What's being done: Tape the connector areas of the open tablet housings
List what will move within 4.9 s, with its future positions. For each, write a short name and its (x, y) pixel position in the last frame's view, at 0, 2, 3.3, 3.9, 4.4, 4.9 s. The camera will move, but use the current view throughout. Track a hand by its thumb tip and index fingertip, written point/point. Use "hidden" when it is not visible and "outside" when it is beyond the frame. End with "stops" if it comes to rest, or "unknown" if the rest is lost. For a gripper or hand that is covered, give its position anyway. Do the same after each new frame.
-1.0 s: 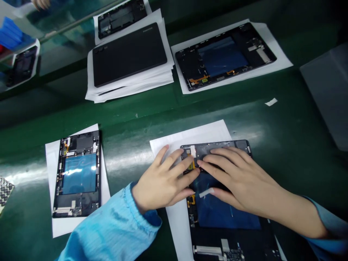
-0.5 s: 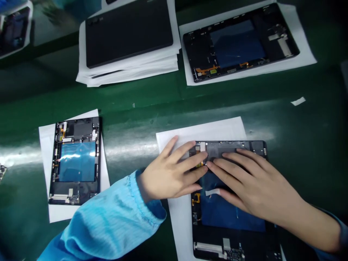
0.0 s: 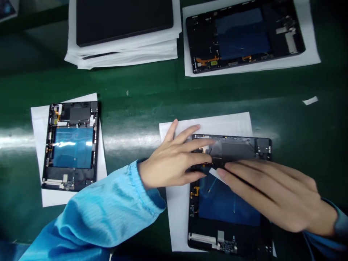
white tape strip: (215, 174) hidden (210, 163) (207, 162) (208, 158) hidden
left hand: (201, 174)/(208, 163) (206, 175)/(208, 163) (197, 168)/(206, 164) (199, 169)/(206, 164) (191, 165)/(202, 161) (257, 169)/(237, 162)

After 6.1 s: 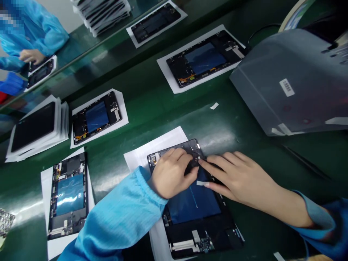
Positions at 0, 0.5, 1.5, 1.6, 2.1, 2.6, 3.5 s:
white tape strip: (203, 184) (201, 185) (199, 170) (199, 170) (192, 164) (200, 168) (203, 169)
left hand: (195, 163)/(192, 162) (192, 157)/(192, 159) (192, 166)/(196, 159) (191, 167)/(195, 159) (194, 166)/(198, 159) (193, 161)/(193, 160) (194, 161)/(198, 158)
right hand: (206, 179)/(201, 162) (207, 180)/(202, 162) (204, 172)/(198, 155) (204, 171)/(198, 155) (210, 166)/(203, 153) (208, 172)/(202, 155) (204, 170)/(199, 155)

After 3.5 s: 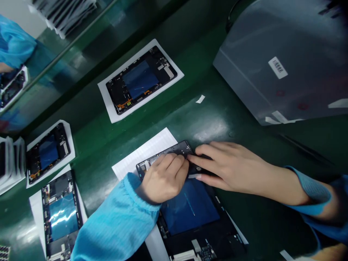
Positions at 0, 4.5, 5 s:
left hand: (186, 166)/(189, 161) outside (145, 212)/(135, 195)

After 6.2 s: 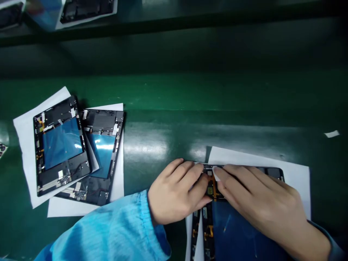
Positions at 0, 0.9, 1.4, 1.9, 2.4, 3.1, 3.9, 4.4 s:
white tape strip: hidden hidden hidden hidden hidden outside outside (253, 231)
left hand: (214, 199)/(206, 177) (198, 178)/(207, 163) (203, 180)/(206, 161) (199, 180)/(205, 161) (202, 181)/(208, 163) (196, 178)/(206, 161) (198, 179)/(212, 163) (212, 207)/(210, 191)
right hand: (224, 177)/(218, 172) outside outside outside outside outside unknown

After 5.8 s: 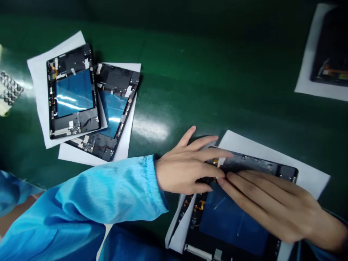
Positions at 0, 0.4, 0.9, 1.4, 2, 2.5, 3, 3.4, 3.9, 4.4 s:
white tape strip: (216, 179) (216, 182) (216, 179) (218, 177) (218, 173) (213, 170) stops
white tape strip: hidden hidden hidden hidden hidden outside (281, 215) (263, 209) (270, 211) (274, 207)
left hand: (206, 186)/(219, 179) (206, 187)/(220, 180) (206, 187)/(219, 179) (209, 186)/(214, 182) (206, 182)/(218, 177) (202, 174)/(217, 169) (278, 206)/(256, 185) (274, 188)/(263, 182) (269, 195)/(271, 188) (269, 193)/(267, 187)
right hand: (240, 198)/(223, 186) (239, 194)/(223, 187) (244, 191)/(224, 185) (246, 189)/(225, 181) (248, 200)/(227, 182) outside (288, 221)/(293, 212) (267, 207)/(272, 191) (275, 206)/(275, 187) (275, 199)/(277, 184)

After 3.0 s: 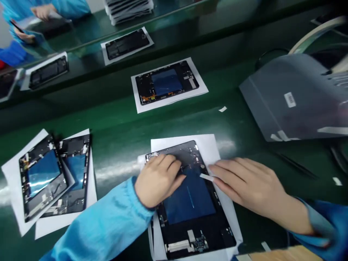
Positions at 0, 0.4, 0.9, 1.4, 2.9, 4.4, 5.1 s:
white tape strip: (207, 177) (197, 180) (198, 179) (199, 174) (199, 177) (195, 158) (193, 158)
left hand: (184, 172)/(178, 166) (194, 162)/(193, 162) (193, 168)/(196, 163) (193, 167)/(195, 163) (190, 169)/(195, 161) (175, 168)/(176, 158) (138, 160)/(141, 162)
right hand: (218, 179)/(212, 171) (204, 177)/(200, 164) (204, 174)/(199, 160) (203, 168)/(198, 158) (205, 173)/(196, 158) (203, 174)/(196, 161) (202, 172)/(192, 157)

